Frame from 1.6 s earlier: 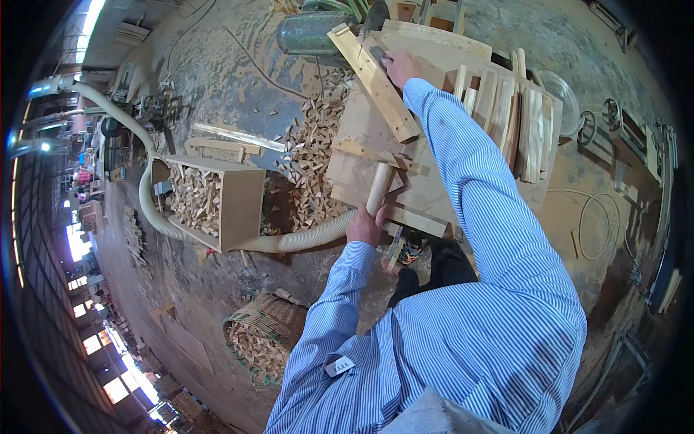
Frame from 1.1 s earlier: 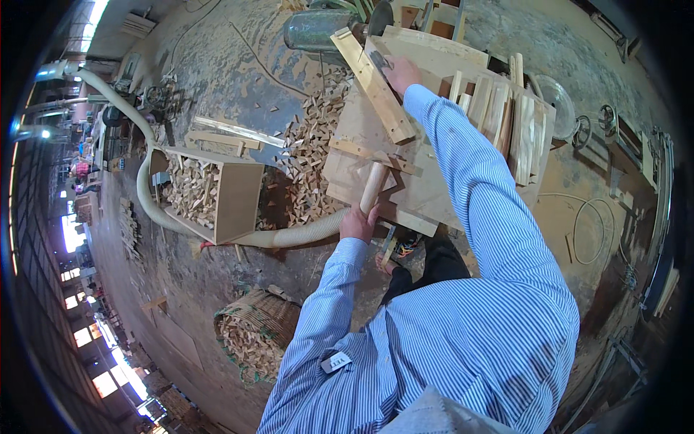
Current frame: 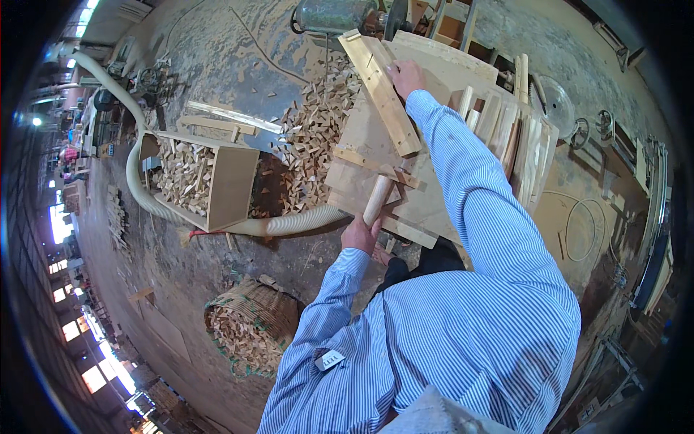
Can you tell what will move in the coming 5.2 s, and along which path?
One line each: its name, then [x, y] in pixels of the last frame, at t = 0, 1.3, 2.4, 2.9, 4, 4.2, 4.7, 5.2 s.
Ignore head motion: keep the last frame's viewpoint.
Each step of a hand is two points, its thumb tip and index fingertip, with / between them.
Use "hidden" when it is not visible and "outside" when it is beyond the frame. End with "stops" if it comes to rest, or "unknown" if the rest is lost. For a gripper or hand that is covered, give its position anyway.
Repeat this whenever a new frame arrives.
wooden sliding saw jig with handle: [425, 150] [431, 135] [407, 159] [409, 156] [424, 150] [423, 152] [422, 153] [428, 135]
short wood strip with dark side: [385, 61] [396, 85] hidden hidden hidden hidden hidden hidden
pale wood strip: [464, 103] [464, 103] [464, 103] [464, 103] [407, 95] [395, 81] [381, 69] [384, 56]
left hand: [380, 221]/[364, 222] [388, 195]/[368, 196] [284, 300]/[290, 294] [284, 259]/[289, 258] [366, 223]/[357, 221] [370, 221]/[357, 223] [377, 215]/[360, 222] [384, 196]/[366, 202]
right hand: [388, 67]/[393, 66] [414, 90]/[396, 98] [323, 246]/[330, 229] [323, 247]/[330, 231] [420, 106]/[427, 98] [402, 90]/[410, 86] [386, 81]/[390, 74] [393, 63]/[396, 59]

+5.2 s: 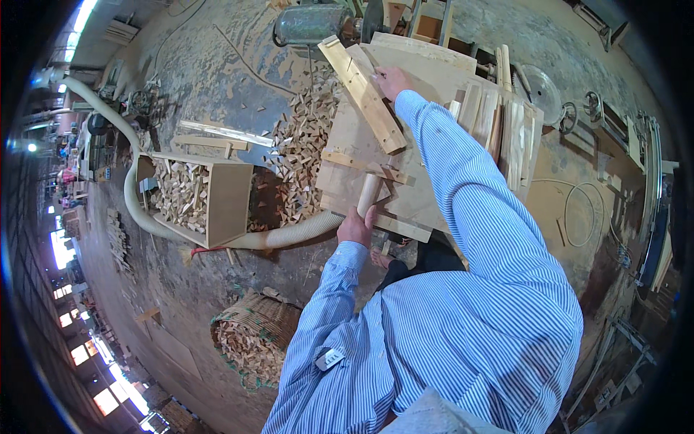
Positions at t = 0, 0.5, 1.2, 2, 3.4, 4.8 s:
wooden sliding saw jig with handle: [413, 144] [427, 100] [419, 130] [418, 122] [411, 146] [420, 125]
pale wood strip: [367, 65] [369, 47] [376, 72] [368, 56] [361, 65] [380, 61]
left hand: [373, 208]/[358, 215] [381, 171]/[365, 180] [376, 197]/[359, 204] [378, 192]/[362, 201] [372, 212]/[356, 218] [378, 190]/[362, 198]
right hand: [374, 75]/[376, 70] [380, 47]/[381, 45] [386, 80]/[389, 79] [376, 58]/[378, 60] [366, 68]/[367, 68] [383, 59]/[389, 57]

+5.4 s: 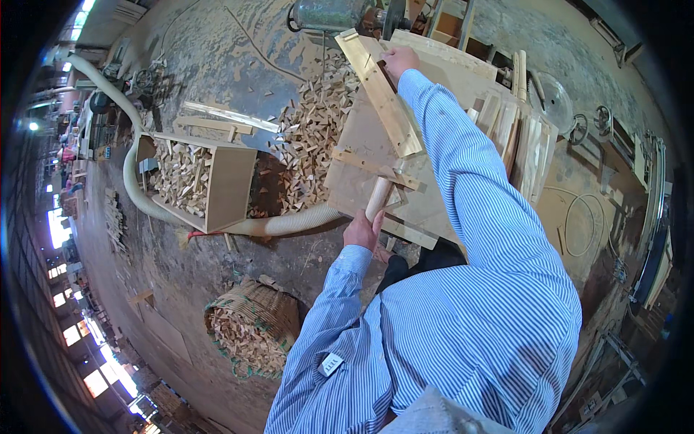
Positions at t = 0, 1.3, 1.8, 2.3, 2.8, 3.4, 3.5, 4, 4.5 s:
wooden sliding saw jig with handle: [427, 150] [437, 102] [432, 135] [424, 157] [409, 166] [411, 163] [413, 163] [426, 154] [429, 154]
pale wood strip: [380, 53] [410, 55] [337, 209] hidden hidden hidden hidden hidden hidden
short pale wood block: [472, 115] [472, 115] [472, 115] [472, 115] [472, 115] [472, 115] [472, 115] [472, 115] [444, 108]
left hand: [380, 213]/[365, 218] [397, 173]/[380, 179] [324, 209]/[331, 202] [348, 321]/[344, 318] [286, 296]/[295, 290] [324, 275]/[327, 277] [347, 289]/[344, 290] [310, 268]/[313, 268] [355, 226]/[349, 220]
right hand: [381, 56]/[384, 59] [406, 39]/[404, 41] [336, 207]/[336, 204] [326, 243]/[335, 230] [321, 247]/[335, 235] [321, 248]/[333, 234] [320, 250]/[330, 235] [401, 162]/[411, 152] [428, 129]/[432, 118]

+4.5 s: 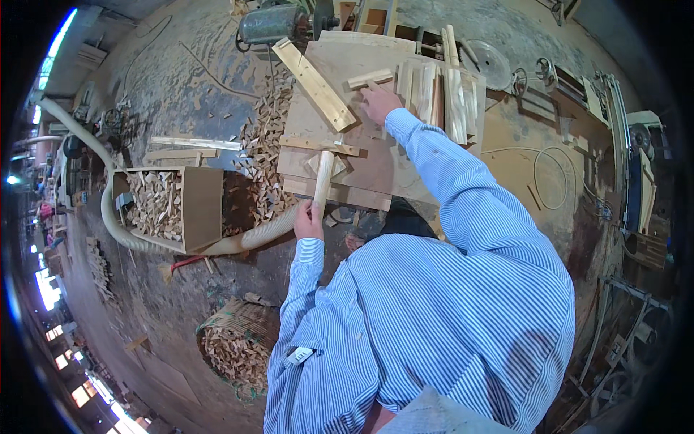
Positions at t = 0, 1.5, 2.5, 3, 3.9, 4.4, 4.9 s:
wooden sliding saw jig with handle: [367, 122] [361, 120] [369, 80] [367, 93] [363, 109] [368, 81] [368, 87]
short pale wood block: [370, 78] [317, 60] [322, 33] [330, 47] [314, 48] [320, 33] [332, 42]
left hand: [315, 204]/[310, 202] [332, 194]/[320, 202] [337, 152]/[325, 162] [336, 166]/[323, 175] [334, 183]/[322, 193] [337, 154]/[325, 165] [336, 161]/[323, 170]
right hand: [364, 104]/[366, 94] [317, 62]/[320, 61] [324, 31]/[328, 30] [330, 46]/[337, 42] [315, 47]/[319, 49] [322, 29]/[324, 30] [333, 40]/[337, 41]

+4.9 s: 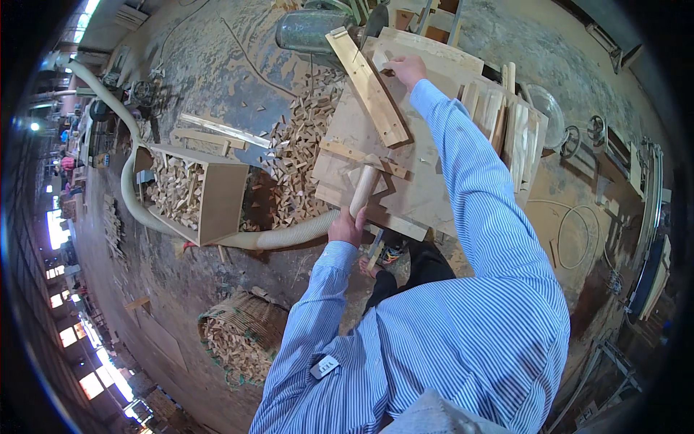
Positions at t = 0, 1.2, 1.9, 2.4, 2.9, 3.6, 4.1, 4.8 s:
wooden sliding saw jig with handle: [415, 139] [403, 179] [404, 179] [407, 172] [416, 140] [414, 149] [405, 170] [400, 184]
short pale wood block: [383, 60] [362, 89] [352, 72] [356, 65] [370, 43] [364, 53] [364, 85] [395, 128]
left hand: [365, 209]/[349, 213] [354, 248]/[341, 249] [354, 250]/[343, 247] [356, 241]/[344, 242] [367, 210]/[354, 215] [361, 220]/[349, 223] [353, 241]/[341, 244] [347, 253]/[334, 250]
right hand: [385, 65]/[389, 65] [364, 97]/[377, 95] [357, 75]/[359, 79] [358, 66]/[360, 71] [371, 44]/[374, 47] [369, 66]/[372, 58] [365, 92]/[367, 89] [390, 130]/[390, 121]

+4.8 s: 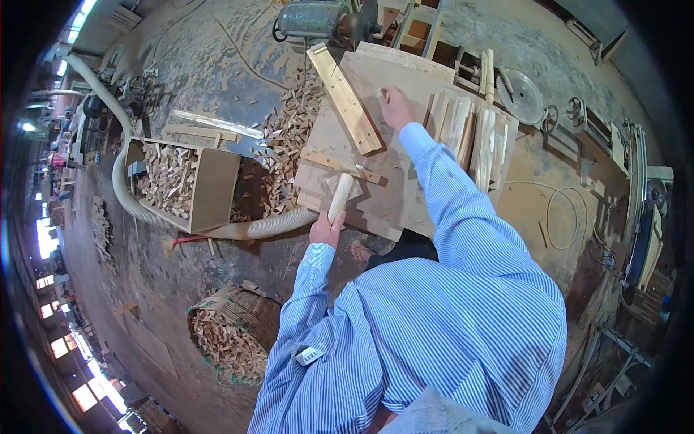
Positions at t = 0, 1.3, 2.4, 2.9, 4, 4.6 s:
wooden sliding saw jig with handle: [390, 146] [375, 158] [387, 146] [397, 151] [394, 148] [389, 145]
flat pale wood slat: [438, 115] [438, 115] [438, 115] [438, 115] [374, 97] [352, 84]
left hand: [341, 214]/[329, 215] [230, 302]/[231, 292] [318, 297]/[315, 300] [297, 243]/[294, 241] [325, 251]/[313, 242] [341, 209]/[327, 216]
right hand: [380, 96]/[380, 90] [306, 237]/[314, 226] [311, 243]/[314, 227] [412, 179]/[420, 157] [385, 127]/[395, 114] [361, 97]/[365, 94]

